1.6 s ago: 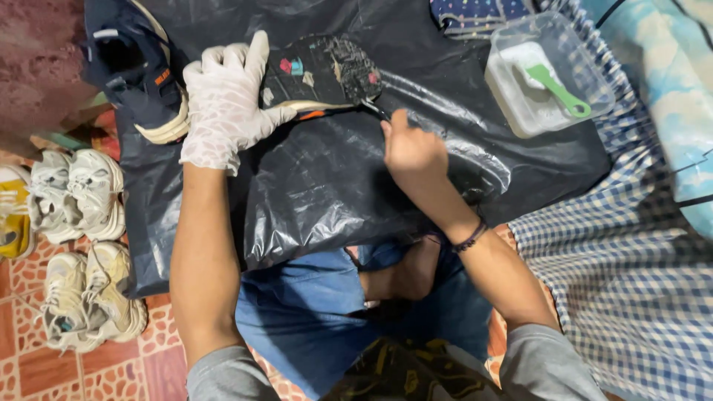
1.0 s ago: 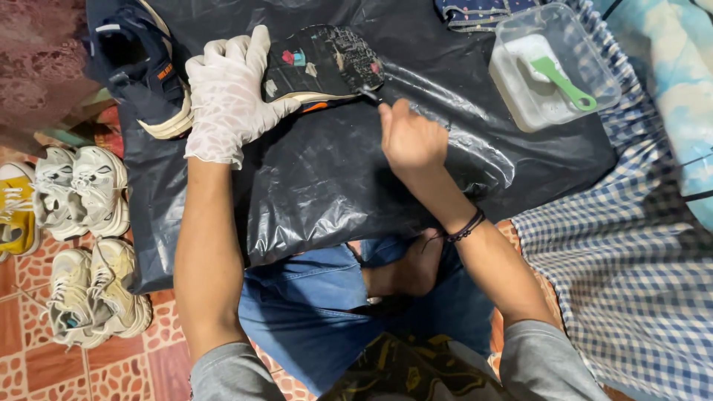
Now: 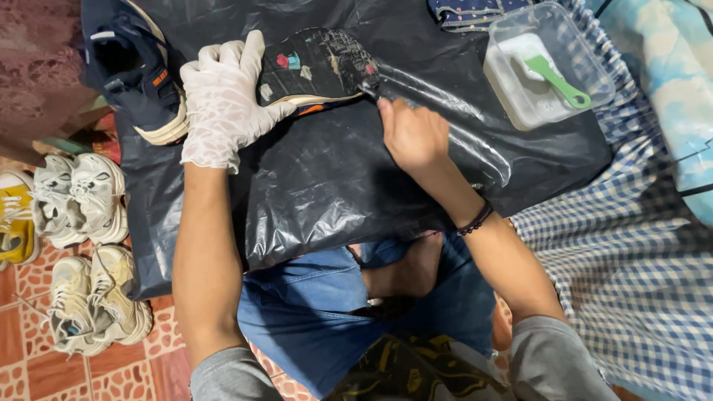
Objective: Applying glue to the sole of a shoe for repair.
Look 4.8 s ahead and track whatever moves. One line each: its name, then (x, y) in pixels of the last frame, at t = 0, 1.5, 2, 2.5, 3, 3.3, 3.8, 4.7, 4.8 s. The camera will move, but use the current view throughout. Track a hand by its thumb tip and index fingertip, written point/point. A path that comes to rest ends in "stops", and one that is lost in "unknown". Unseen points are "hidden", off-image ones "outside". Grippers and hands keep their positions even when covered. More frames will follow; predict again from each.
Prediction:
small black brush: (377, 96) (372, 102) (380, 97) (387, 85) (356, 52) (338, 55) (347, 39) (334, 65) (336, 67)
right hand: (383, 103)/(399, 118) (380, 108)/(395, 125) (384, 109)/(399, 118) (389, 92)/(404, 102) (359, 56)/(378, 75) (339, 60)/(363, 71) (346, 43)/(371, 58) (339, 71)/(357, 82) (339, 70)/(360, 83)

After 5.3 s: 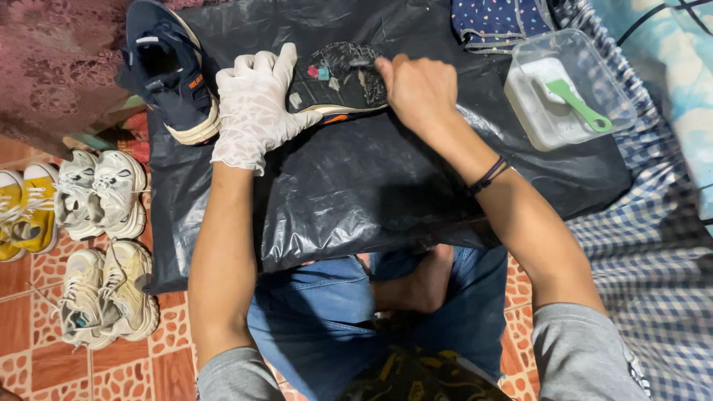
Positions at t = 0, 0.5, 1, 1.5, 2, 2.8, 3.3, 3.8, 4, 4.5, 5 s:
small black brush: (373, 63) (393, 52) (395, 61) (394, 60) (409, 84) (392, 78) (406, 76) (392, 73) (400, 79) (387, 78) (387, 76)
right hand: (378, 60)/(404, 77) (399, 52)/(422, 65) (404, 61)/(426, 76) (396, 60)/(403, 79) (417, 86)/(419, 88) (403, 78)/(403, 83) (411, 72)/(424, 82) (397, 71)/(403, 84) (403, 74)/(428, 85) (389, 85)/(406, 91) (387, 90)/(400, 88)

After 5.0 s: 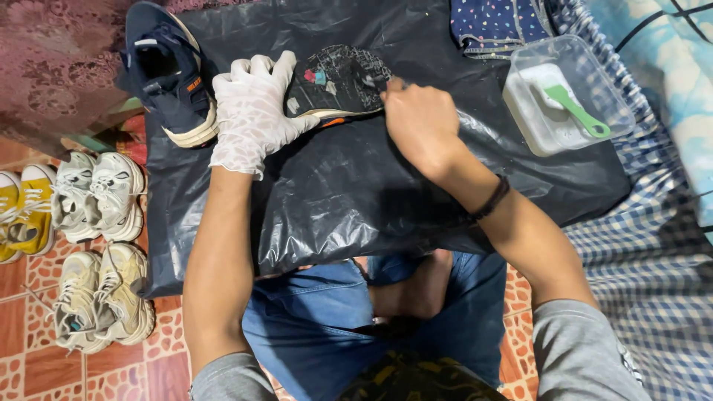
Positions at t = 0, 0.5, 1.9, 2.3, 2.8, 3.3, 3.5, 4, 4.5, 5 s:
small black brush: (387, 81) (390, 103) (380, 117) (382, 98) (377, 86) (364, 79) (364, 88) (382, 108) (380, 119) (389, 117)
right hand: (387, 95)/(400, 93) (393, 111)/(408, 113) (387, 125)/(397, 123) (388, 114)/(387, 87) (399, 108)/(382, 72) (387, 103)/(370, 66) (380, 106)/(370, 82) (403, 124)/(391, 104) (402, 129)/(391, 119) (419, 145)/(395, 105)

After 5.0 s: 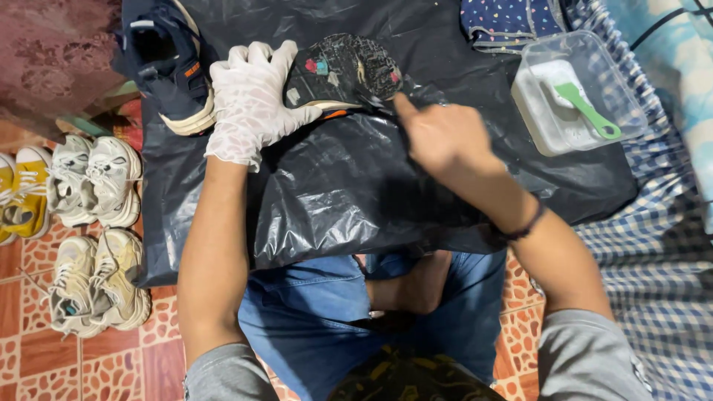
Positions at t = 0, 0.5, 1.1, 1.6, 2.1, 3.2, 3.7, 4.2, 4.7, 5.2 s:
small black brush: (393, 108) (601, 76) (572, 83) (593, 85) (603, 82) (550, 65) (388, 102) (381, 109) (375, 97) (374, 90)
right hand: (424, 139)/(400, 96) (642, 95)/(631, 77) (603, 100)/(584, 80) (624, 103)/(614, 86) (644, 105)/(634, 86) (565, 65)/(537, 62) (407, 125)/(393, 94) (413, 148)/(389, 103) (396, 140)/(379, 89) (404, 123)/(384, 86)

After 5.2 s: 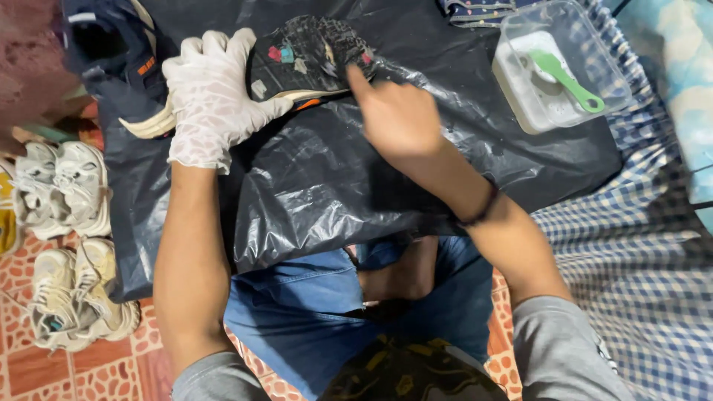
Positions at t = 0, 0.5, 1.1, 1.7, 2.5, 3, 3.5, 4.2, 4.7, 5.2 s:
small black brush: (348, 78) (330, 61) (326, 85) (338, 68) (323, 78) (334, 75) (335, 70) (295, 59) (294, 59) (303, 57)
right hand: (382, 111)/(357, 73) (362, 93)/(336, 49) (358, 118)/(332, 76) (368, 95)/(348, 55) (360, 121)/(330, 68) (373, 102)/(343, 63) (362, 89)/(342, 58) (339, 95)/(302, 47) (347, 89)/(299, 45) (350, 94)/(311, 46)

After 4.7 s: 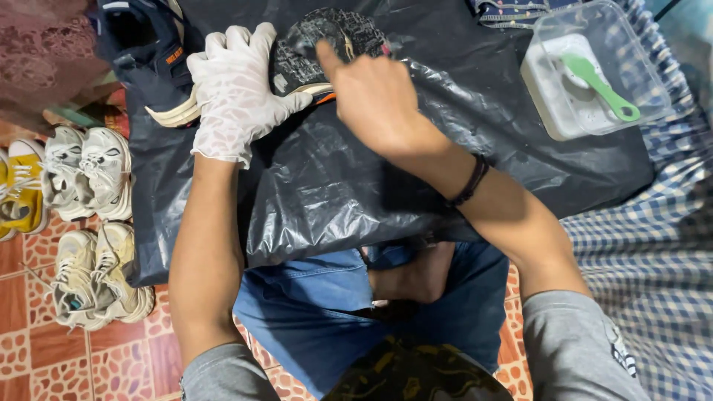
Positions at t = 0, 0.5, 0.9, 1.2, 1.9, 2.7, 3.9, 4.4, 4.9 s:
small black brush: (317, 55) (327, 53) (331, 38) (361, 63) (341, 47) (371, 72) (345, 30) (356, 33) (350, 54)
left hand: (319, 98)/(264, 36) (316, 100)/(263, 36) (315, 100)/(264, 31) (316, 100)/(265, 36) (316, 102)/(266, 33) (318, 98)/(265, 24) (321, 93)/(255, 42) (305, 94)/(267, 27) (312, 105)/(277, 31)
right hand: (370, 87)/(324, 41) (371, 92)/(336, 42) (369, 79)/(339, 24) (390, 103)/(364, 59) (382, 84)/(352, 35) (399, 119)/(378, 60) (357, 32)/(367, 41) (367, 38)/(380, 48) (365, 58)/(358, 54)

